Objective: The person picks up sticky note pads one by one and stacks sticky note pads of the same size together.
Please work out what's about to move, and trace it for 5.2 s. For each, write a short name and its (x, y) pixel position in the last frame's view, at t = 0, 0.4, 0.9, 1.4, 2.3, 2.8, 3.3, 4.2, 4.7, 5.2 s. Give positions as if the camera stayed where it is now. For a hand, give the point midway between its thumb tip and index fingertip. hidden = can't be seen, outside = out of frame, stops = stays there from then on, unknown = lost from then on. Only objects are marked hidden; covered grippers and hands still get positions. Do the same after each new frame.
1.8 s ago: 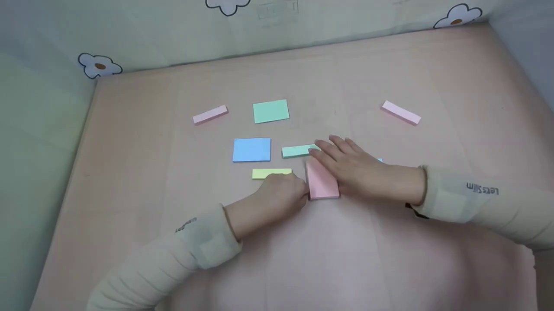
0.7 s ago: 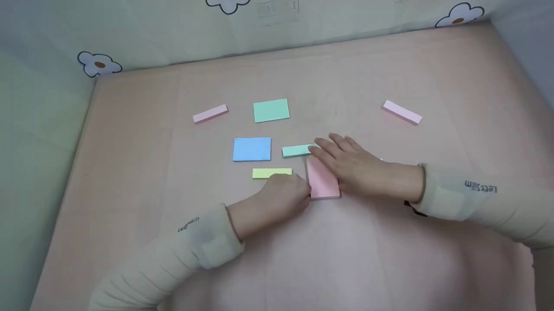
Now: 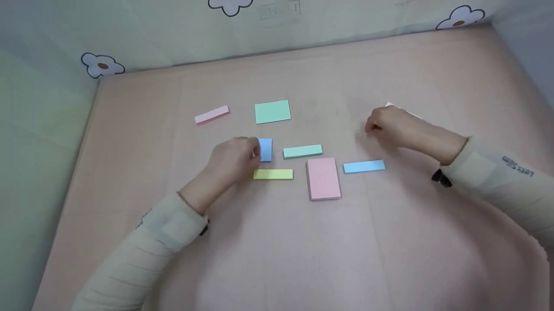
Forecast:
wide blue sticky note pad: (255, 149) (254, 150) (255, 151) (246, 153) (245, 153) stops

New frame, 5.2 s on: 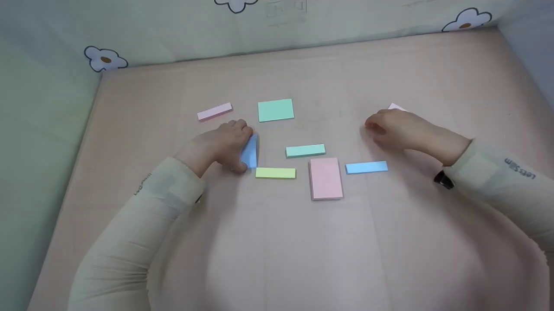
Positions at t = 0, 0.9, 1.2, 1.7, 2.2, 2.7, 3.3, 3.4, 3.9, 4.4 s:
wide blue sticky note pad: (244, 152) (269, 147) (314, 170) (328, 177) stops
left hand: (247, 154) (271, 154) (312, 173) (329, 182) (327, 183) (331, 179) (335, 180) stops

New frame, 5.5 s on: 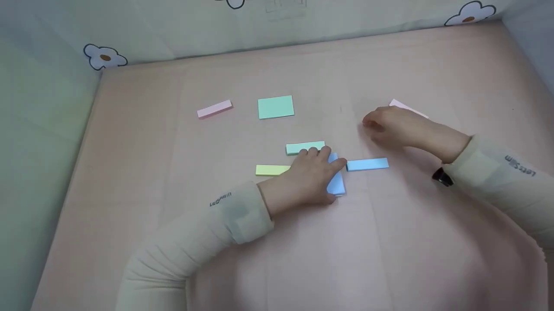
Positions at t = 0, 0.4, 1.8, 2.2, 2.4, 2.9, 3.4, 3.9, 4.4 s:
left hand: (337, 182) (339, 194) (339, 192) (337, 193) (338, 193) (337, 180) (297, 194) (301, 202) (302, 203)
right hand: (366, 131) (367, 131) (367, 132) (366, 131) (367, 132) (367, 131) (350, 182) (344, 194) (345, 194)

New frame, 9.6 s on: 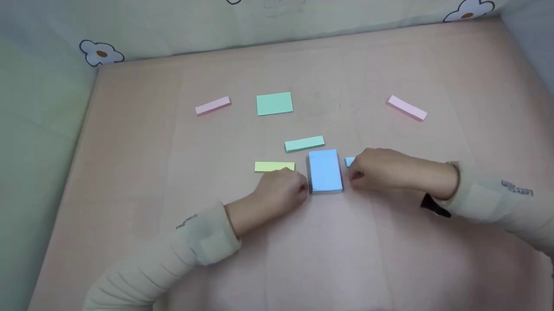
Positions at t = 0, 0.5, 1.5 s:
left hand: (295, 196) (287, 184) unknown
right hand: (351, 186) (317, 166) unknown

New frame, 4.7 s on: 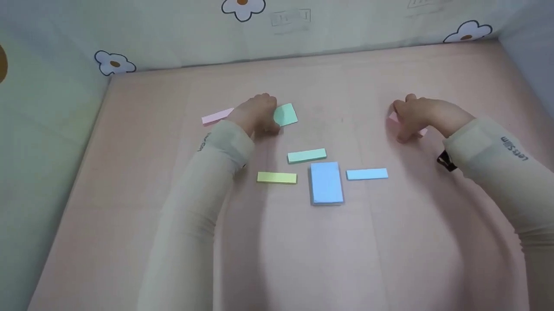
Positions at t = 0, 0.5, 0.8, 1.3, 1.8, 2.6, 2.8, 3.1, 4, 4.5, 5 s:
wide green sticky note pad: (280, 117) (273, 122) (273, 123) (271, 124) (272, 124) (273, 126) (272, 127) (272, 130) (301, 145) (327, 179) (330, 189)
left hand: (272, 123) (270, 125) (270, 126) (271, 124) (269, 126) (271, 129) (271, 130) (269, 133) (299, 152) (326, 184) (330, 187)
right hand: (394, 127) (393, 126) (393, 124) (393, 128) (391, 128) (389, 125) (390, 124) (391, 124) (378, 106) (366, 116) (369, 117)

